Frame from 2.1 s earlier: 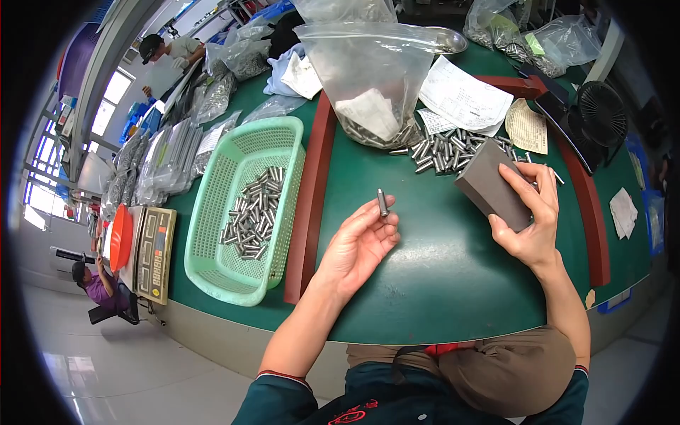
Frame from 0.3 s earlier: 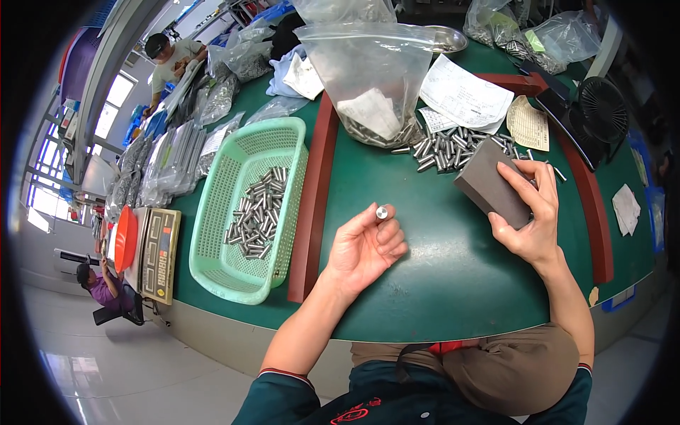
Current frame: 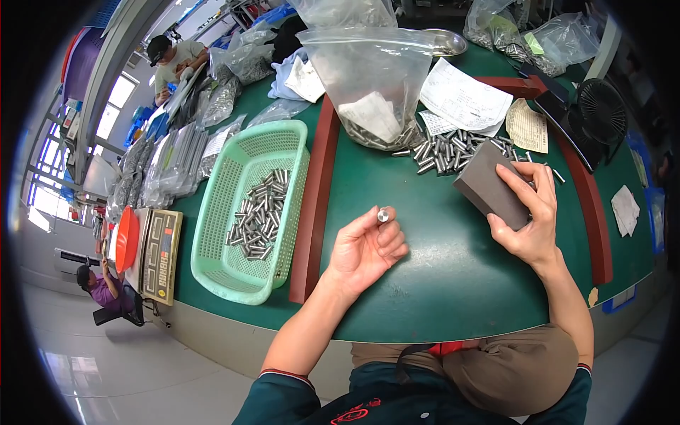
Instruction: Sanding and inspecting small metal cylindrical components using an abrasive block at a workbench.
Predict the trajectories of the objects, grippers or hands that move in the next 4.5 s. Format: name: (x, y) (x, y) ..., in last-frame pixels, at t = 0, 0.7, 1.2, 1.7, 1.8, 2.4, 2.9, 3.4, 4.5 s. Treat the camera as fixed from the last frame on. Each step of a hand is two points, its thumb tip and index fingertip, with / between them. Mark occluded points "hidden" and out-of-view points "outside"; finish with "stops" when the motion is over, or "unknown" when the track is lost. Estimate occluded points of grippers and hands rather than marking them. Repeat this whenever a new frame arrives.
gray-brown abrasive sanding block: (486, 197) (461, 226) (446, 246) (479, 192) (442, 253) (448, 213) (454, 205) (469, 190) (434, 257)
small metal cylinder: (384, 216) (406, 235) (407, 231) (407, 228) (407, 227) (403, 224) (401, 221) (399, 222) hidden
left hand: (372, 202)/(375, 222) (393, 220)/(399, 229) (390, 224)/(399, 224) (395, 220)/(402, 226) (404, 211)/(408, 218) (392, 206)/(399, 219) (389, 205)/(403, 214) (376, 216)/(393, 222) (410, 210)/(416, 211)

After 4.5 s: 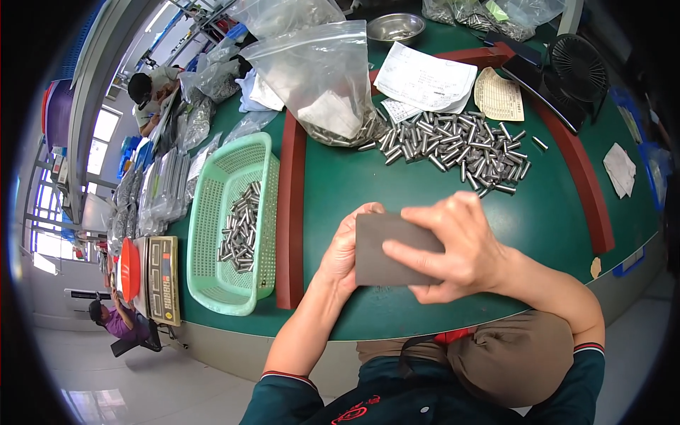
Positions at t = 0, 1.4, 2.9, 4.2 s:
gray-brown abrasive sanding block: (404, 250) (402, 225) (388, 246) (414, 215)
left hand: (371, 205)/(381, 204) (352, 222)/(369, 203) (353, 222)/(373, 204) (357, 221)/(366, 212)
right hand: (420, 273)/(395, 235) (418, 252)/(397, 213) (402, 261)/(382, 223) (422, 245)/(406, 197)

